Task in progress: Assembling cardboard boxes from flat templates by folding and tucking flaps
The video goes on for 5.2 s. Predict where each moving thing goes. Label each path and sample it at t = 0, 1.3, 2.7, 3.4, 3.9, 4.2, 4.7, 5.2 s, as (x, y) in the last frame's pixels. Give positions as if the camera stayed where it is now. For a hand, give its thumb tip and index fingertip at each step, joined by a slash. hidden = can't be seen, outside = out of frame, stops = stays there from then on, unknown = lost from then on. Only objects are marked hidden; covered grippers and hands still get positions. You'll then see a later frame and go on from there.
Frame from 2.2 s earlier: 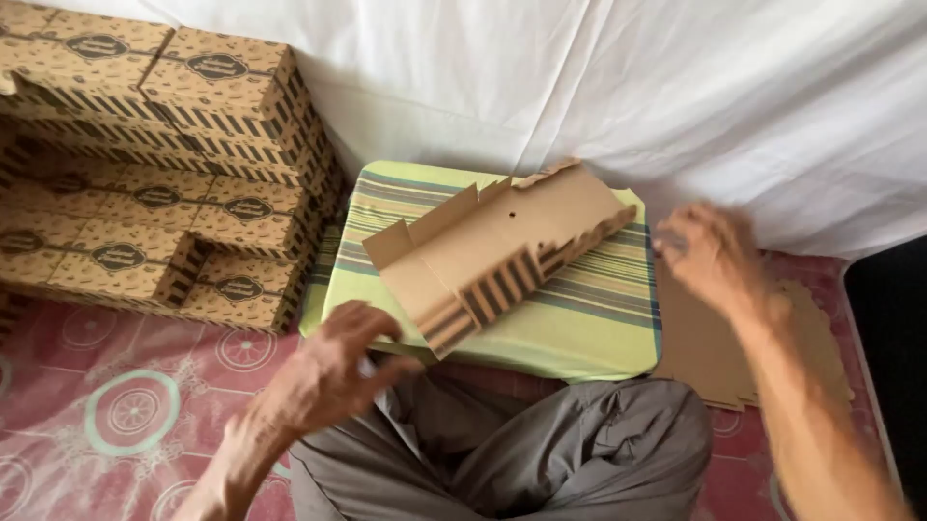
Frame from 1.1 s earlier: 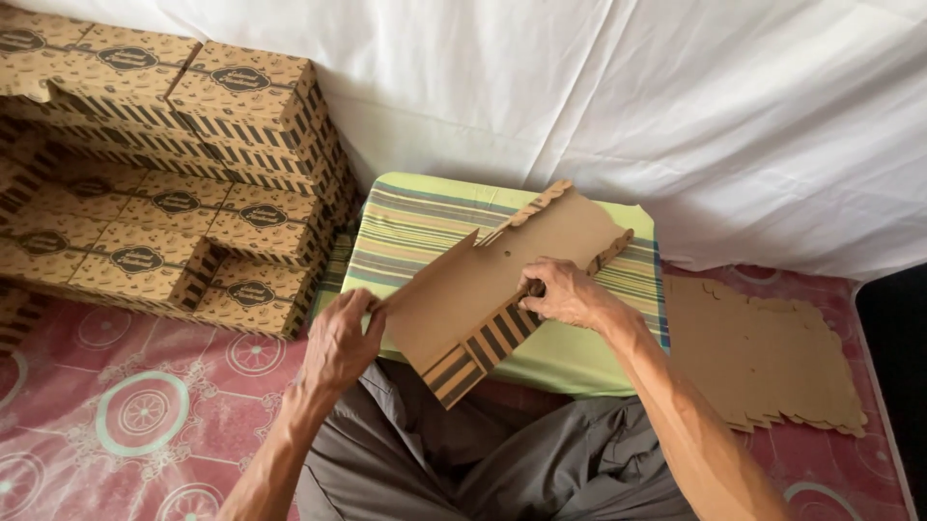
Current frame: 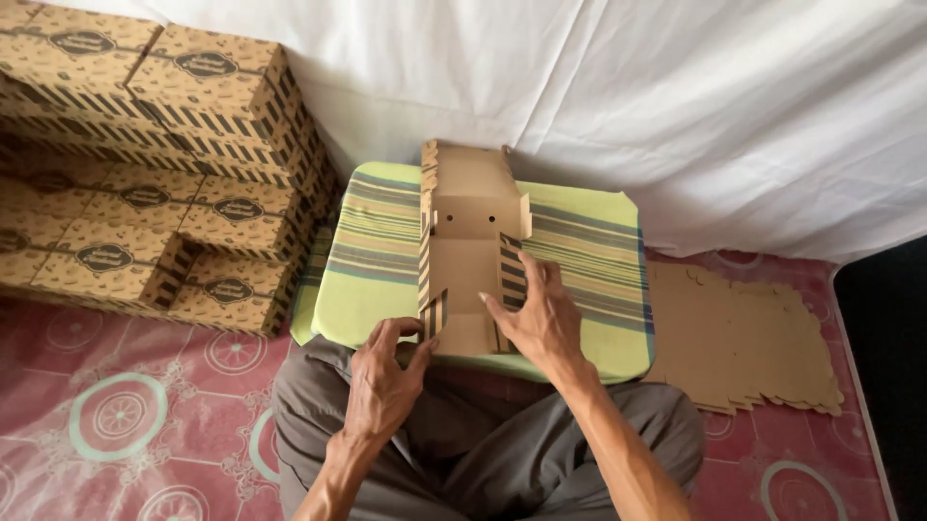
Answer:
left hand: (430, 346)/(418, 330) (435, 286)/(431, 304) (439, 324)/(428, 320) (448, 318)/(439, 320) (450, 318)/(437, 319) (453, 314)/(443, 319) (461, 315)/(455, 326) (460, 312)/(457, 329)
right hand: (488, 299)/(523, 251) (533, 266)/(533, 241) (469, 317)/(472, 297) (474, 315)/(477, 292) (475, 315)/(479, 293) (472, 314)/(478, 292) (480, 309)/(472, 304) (476, 314)/(466, 310)

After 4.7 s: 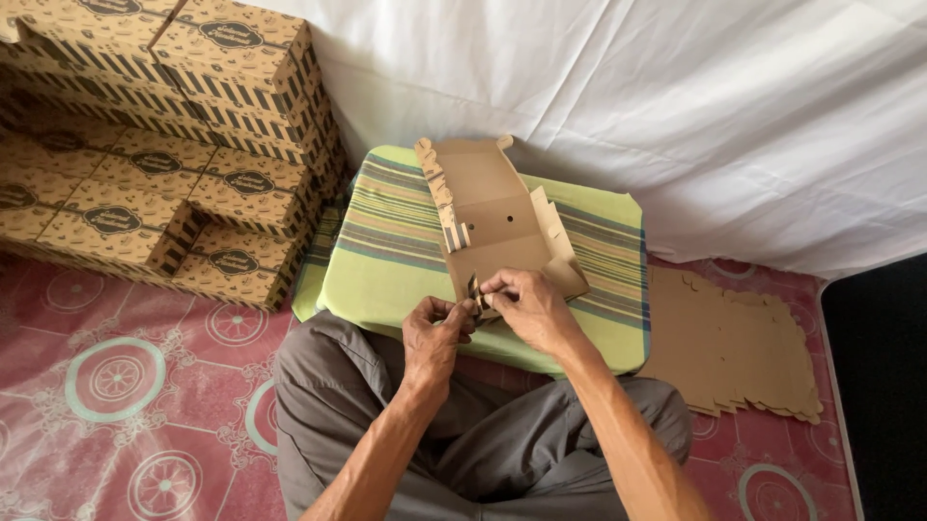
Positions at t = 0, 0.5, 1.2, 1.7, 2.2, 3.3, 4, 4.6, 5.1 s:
brown cardboard box template with striped sides: (497, 230) (498, 230) (496, 232) (495, 241) (509, 243) (512, 250) stops
left hand: (470, 303)/(463, 314) (470, 300)/(465, 317) (483, 299)/(469, 322) (494, 322)/(483, 346) (434, 225)/(417, 236) (450, 223)/(455, 237) (443, 228)/(449, 239) (445, 224)/(451, 236) (451, 223)/(453, 235)
right hand: (490, 298)/(481, 293) (484, 303)/(475, 299) (527, 261)/(518, 253) (567, 279)/(568, 281) (503, 309)/(510, 300) (525, 284)/(521, 277) (582, 236)/(573, 227) (597, 240)/(583, 222) (585, 232)/(582, 219)

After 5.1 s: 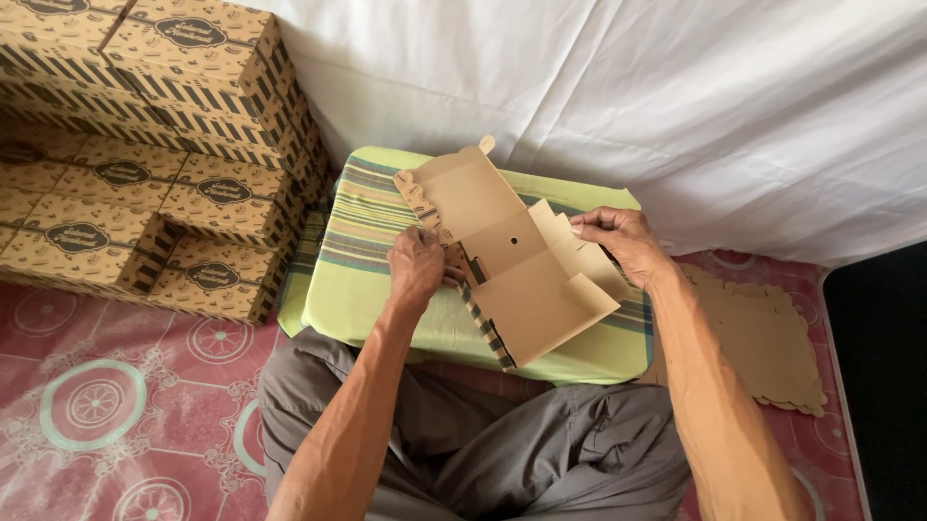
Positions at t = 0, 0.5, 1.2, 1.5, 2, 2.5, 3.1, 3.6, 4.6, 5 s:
left hand: (437, 232)/(440, 243) (446, 231)/(449, 243) (436, 244)/(445, 261) (445, 242)/(451, 259) (451, 259)/(457, 279) (445, 268)/(450, 287) (436, 271)/(443, 281) (463, 287)/(465, 306) (449, 270)/(444, 276) (469, 279)/(469, 303)
right hand: (578, 234)/(574, 220) (581, 219)/(580, 203) (594, 282)/(599, 257) (584, 283)/(595, 258) (590, 243)/(594, 220) (560, 318)/(557, 303) (554, 224)/(556, 204) (555, 228)/(555, 238) (481, 297)/(477, 290) (486, 290)/(478, 291)

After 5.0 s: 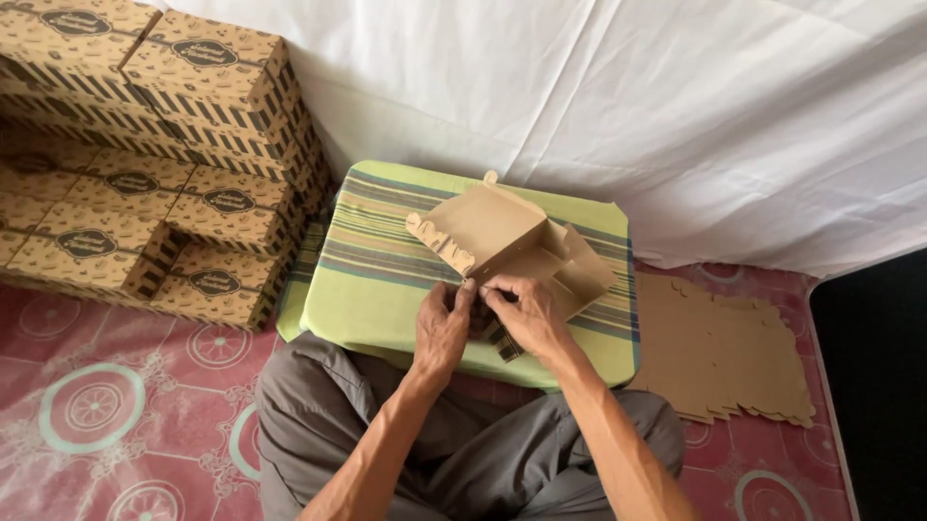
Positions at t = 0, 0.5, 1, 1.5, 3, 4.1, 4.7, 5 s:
brown cardboard box template with striped sides: (516, 260) (517, 259) (518, 258) (516, 258) (492, 247) (461, 242) stops
left hand: (470, 282)/(470, 306) (455, 295)/(468, 307) (460, 297)/(465, 311) (467, 292)/(470, 307) (437, 253)/(423, 257) (486, 300)/(472, 318) stops
right hand: (487, 293)/(479, 294) (488, 288)/(486, 285) (485, 286)/(483, 285) (484, 292)/(480, 290) (552, 303)/(555, 300) (528, 335)/(537, 315) (500, 319)/(509, 314) (503, 320)/(512, 317)

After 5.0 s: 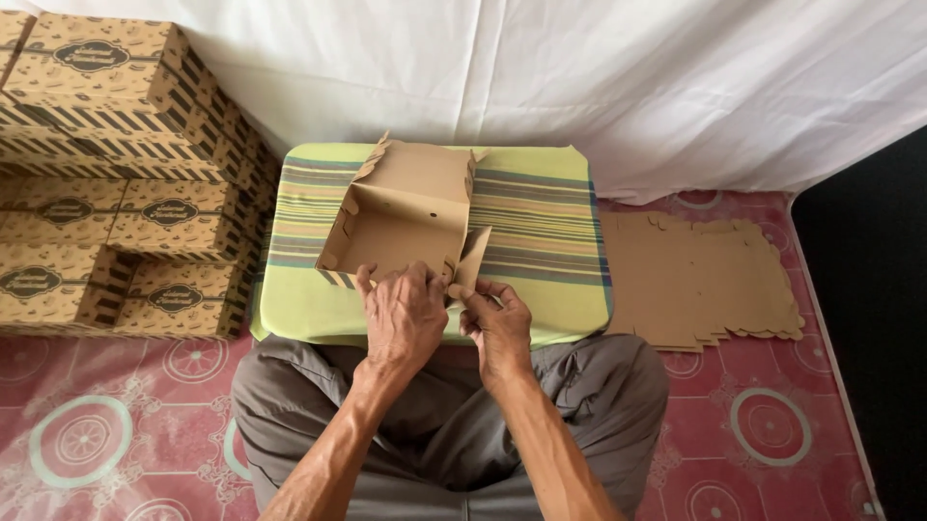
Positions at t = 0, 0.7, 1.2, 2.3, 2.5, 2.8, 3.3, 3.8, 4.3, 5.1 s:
left hand: (442, 274)/(430, 295) (444, 280)/(429, 293) (437, 283)/(424, 297) (461, 214)/(446, 230) (469, 214)/(455, 228) (450, 223)/(447, 230) (453, 231)/(444, 236) (450, 234)/(447, 238) (446, 222)/(444, 236) (455, 241)/(434, 256)
right hand: (463, 292)/(473, 286) (451, 292)/(461, 288) (450, 299)/(459, 295) (465, 236)/(484, 230) (458, 230)/(479, 224) (468, 238)/(485, 228) (464, 231)/(480, 229) (463, 234)/(478, 231) (475, 229)/(479, 234) (486, 248)/(453, 229)

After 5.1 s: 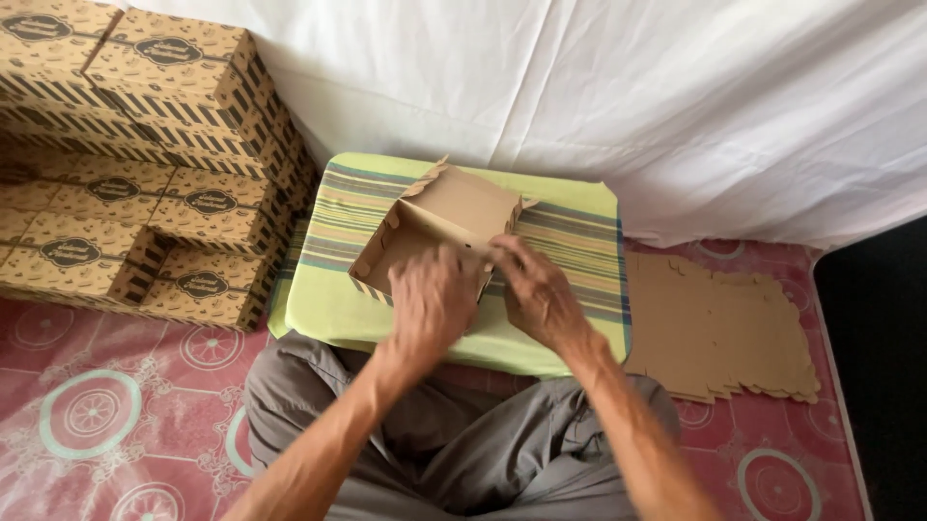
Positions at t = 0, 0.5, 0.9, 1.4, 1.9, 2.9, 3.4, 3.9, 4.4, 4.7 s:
brown cardboard box template with striped sides: (439, 239) (473, 250) (474, 252) (476, 253) (477, 254) (473, 256) (476, 263) (522, 273) (517, 255) (516, 253)
left hand: (485, 265)/(462, 276) (431, 311)/(431, 309) (433, 307)/(433, 309) (441, 312)/(438, 314) (444, 306)/(449, 307) (469, 333)/(466, 323) (454, 217)/(427, 209) (472, 271)/(452, 264) (401, 220)/(405, 202) (403, 214)/(414, 198)
right hand: (512, 274)/(483, 253) (485, 304)/(481, 304) (483, 304)/(482, 305) (496, 303)/(484, 305) (489, 305)/(484, 309) (542, 274)/(522, 270) (522, 256)/(547, 244) (562, 234)/(555, 201) (456, 273)/(461, 250) (441, 286)/(435, 267)

